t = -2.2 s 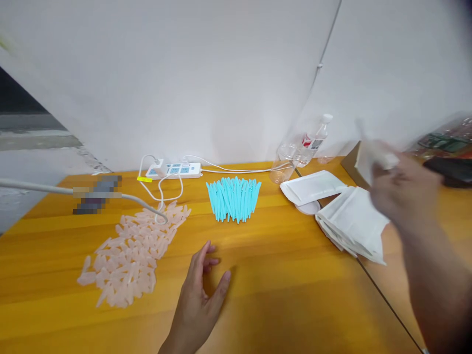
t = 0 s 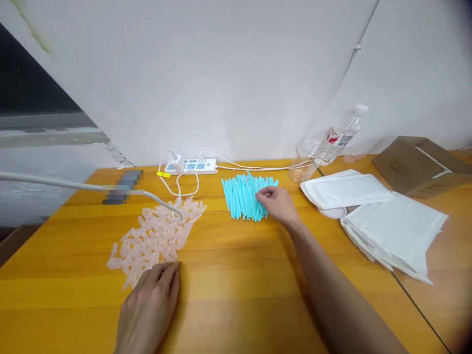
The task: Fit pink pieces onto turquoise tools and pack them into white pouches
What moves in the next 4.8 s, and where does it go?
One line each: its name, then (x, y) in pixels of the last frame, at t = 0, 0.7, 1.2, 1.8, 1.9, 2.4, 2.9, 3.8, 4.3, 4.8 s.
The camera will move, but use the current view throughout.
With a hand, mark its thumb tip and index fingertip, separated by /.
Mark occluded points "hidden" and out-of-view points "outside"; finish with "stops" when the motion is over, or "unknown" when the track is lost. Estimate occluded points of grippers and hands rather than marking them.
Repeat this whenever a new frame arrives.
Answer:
turquoise tool: (260, 197) (264, 243) (268, 245) (257, 246) (258, 246) (260, 247) stops
turquoise tool: hidden hidden hidden hidden hidden (256, 204) (255, 222) (260, 265) (264, 257) (261, 261)
pink cap: hidden (236, 234) (237, 244) (242, 245) (243, 246) stops
pink cap: hidden hidden hidden hidden hidden hidden hidden (227, 251) (233, 253) (240, 260)
left hand: (175, 274)/(178, 264) (230, 235)/(234, 234) (235, 244)/(238, 243) (241, 251)/(248, 243) (241, 250)/(248, 243) (243, 249)/(250, 243) (206, 233)/(208, 226) (226, 249)/(228, 244) (229, 254)/(230, 260) (245, 265)/(248, 257)
right hand: (257, 195)/(258, 199) (274, 246)/(277, 252) (275, 245)/(274, 251) (268, 242)/(263, 246) (268, 242)/(264, 245) (252, 201)/(255, 201) (263, 230)/(263, 237) (265, 266)/(265, 270) (270, 259)/(268, 262) (266, 260)/(267, 268)

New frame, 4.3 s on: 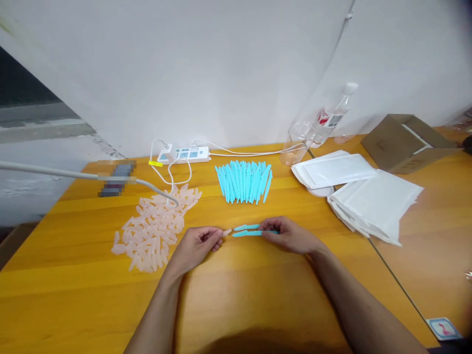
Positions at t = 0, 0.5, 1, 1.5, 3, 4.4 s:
turquoise tool: hidden hidden hidden (263, 190) (253, 243) (253, 251)
pink cap: (227, 232) (234, 238) (239, 234) (240, 236) (236, 235) (236, 235)
pink cap: hidden hidden hidden hidden (199, 226) (234, 250)
left hand: (224, 233)/(225, 239) (238, 242)/(242, 235) (242, 238)/(246, 227) (243, 239)/(249, 234) (200, 230)/(204, 226) (238, 256)/(241, 249)
right hand: (261, 235)/(260, 238) (257, 236)/(259, 243) (270, 207)/(271, 212) (259, 192)/(260, 197) (256, 243)/(262, 251) (257, 248)/(259, 256)

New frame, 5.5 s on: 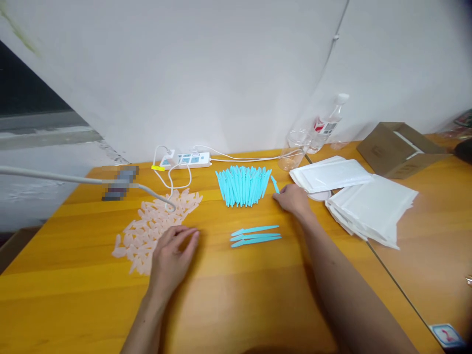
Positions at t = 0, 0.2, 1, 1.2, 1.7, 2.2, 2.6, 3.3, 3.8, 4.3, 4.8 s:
turquoise tool: (277, 190) (285, 195) (254, 250) (254, 250) (257, 252) (255, 247) stops
turquoise tool: hidden hidden hidden hidden hidden hidden hidden (269, 181) (278, 193) (253, 227) (251, 244)
pink cap: hidden hidden (205, 240) (212, 246) (236, 256) (237, 249) stops
pink cap: hidden hidden hidden hidden hidden hidden hidden hidden (207, 229) (222, 230) (236, 246)
left hand: (195, 236)/(196, 232) (179, 226)/(181, 220) (206, 240)/(204, 242) (207, 247)/(208, 250) (231, 255)/(232, 264) (235, 255)/(233, 255) (210, 226)/(206, 227) (195, 216)/(198, 214) (205, 227)/(206, 223) (218, 233)/(220, 233) (236, 251)/(238, 245)
right hand: (275, 195)/(279, 200) (286, 198)/(288, 202) (269, 253)/(269, 256) (269, 253)/(269, 256) (264, 251)/(268, 259) (262, 247)/(261, 248) (271, 205)/(274, 208) (268, 182)/(274, 186) (283, 202)/(280, 200) (260, 230)/(254, 224) (255, 247)/(249, 244)

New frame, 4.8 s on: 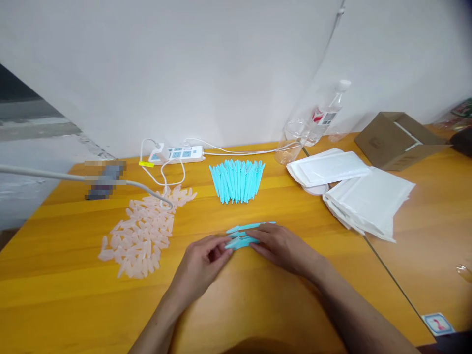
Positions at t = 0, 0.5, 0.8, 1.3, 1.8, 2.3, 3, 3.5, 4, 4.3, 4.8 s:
turquoise tool: (248, 241) (255, 258) (255, 252) (257, 246) stops
turquoise tool: hidden hidden hidden hidden (263, 178) (266, 178) (276, 191) (248, 216) (249, 218) (248, 230) (253, 254)
pink cap: hidden hidden hidden hidden hidden hidden hidden (220, 218) (222, 221) (229, 233) (240, 257)
left hand: (232, 250)/(234, 243) (236, 264)/(240, 258) (238, 260)/(241, 256) (232, 255)/(234, 250) (186, 207)/(188, 199) (190, 205)/(190, 206) (195, 211)/(198, 207) (216, 222)/(213, 220) (219, 223)/(216, 223) (233, 237)/(232, 233) (235, 265)/(238, 260)
right hand: (252, 245)/(246, 242) (262, 248)/(262, 250) (264, 253)/(262, 252) (267, 223)/(268, 227) (264, 181)/(265, 186) (265, 182)/(270, 184) (284, 198)/(275, 193) (254, 219)/(247, 218) (255, 221)/(247, 218) (251, 234)/(246, 234) (256, 257)/(258, 259)

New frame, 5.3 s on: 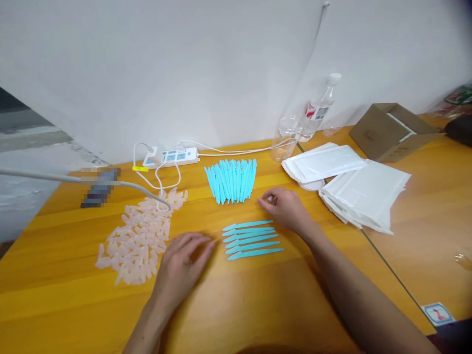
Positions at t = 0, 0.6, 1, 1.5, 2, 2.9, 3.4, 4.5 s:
turquoise tool: hidden (254, 177) (264, 179) (252, 216) (247, 220) (259, 272) (255, 248) (257, 254)
pink cap: hidden hidden hidden (183, 203) (219, 225) (237, 271) (238, 259) (239, 260)
left hand: (211, 246)/(212, 242) (182, 206)/(180, 206) (174, 203)/(174, 201) (186, 210)/(188, 203) (216, 227)/(214, 225) (231, 266)/(229, 277) (235, 272)/(238, 264) (234, 272)/(240, 267)
right hand: (260, 199)/(263, 201) (255, 179)/(256, 186) (267, 182)/(266, 186) (263, 217)/(266, 222) (257, 220)/(260, 226) (262, 229)/(267, 235) (273, 193)/(273, 197) (264, 174)/(271, 175)

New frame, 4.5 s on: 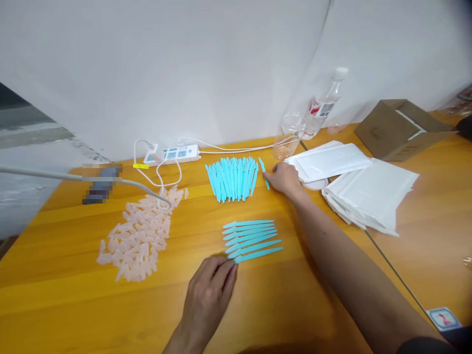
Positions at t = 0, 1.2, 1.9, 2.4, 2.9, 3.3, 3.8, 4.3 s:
turquoise tool: (264, 173) (248, 224) (247, 225) (252, 265) (259, 263) stops
turquoise tool: hidden hidden hidden hidden hidden (255, 179) (277, 182) (269, 195)
pink cap: hidden (216, 225) (229, 228) (235, 268) stops
left hand: (234, 272)/(239, 266) (209, 229)/(212, 224) (222, 234)/(227, 231) (233, 279)/(242, 265) (234, 275)/(240, 264) (215, 265)/(216, 255) (146, 260)/(149, 251) (154, 259)/(155, 253)
right hand: (265, 172)/(273, 173) (262, 225)/(263, 231) (261, 227)/(261, 232) (264, 257)/(275, 265) (272, 212)/(279, 221) (254, 183)/(258, 185) (277, 185)/(279, 188) (280, 203)/(280, 204)

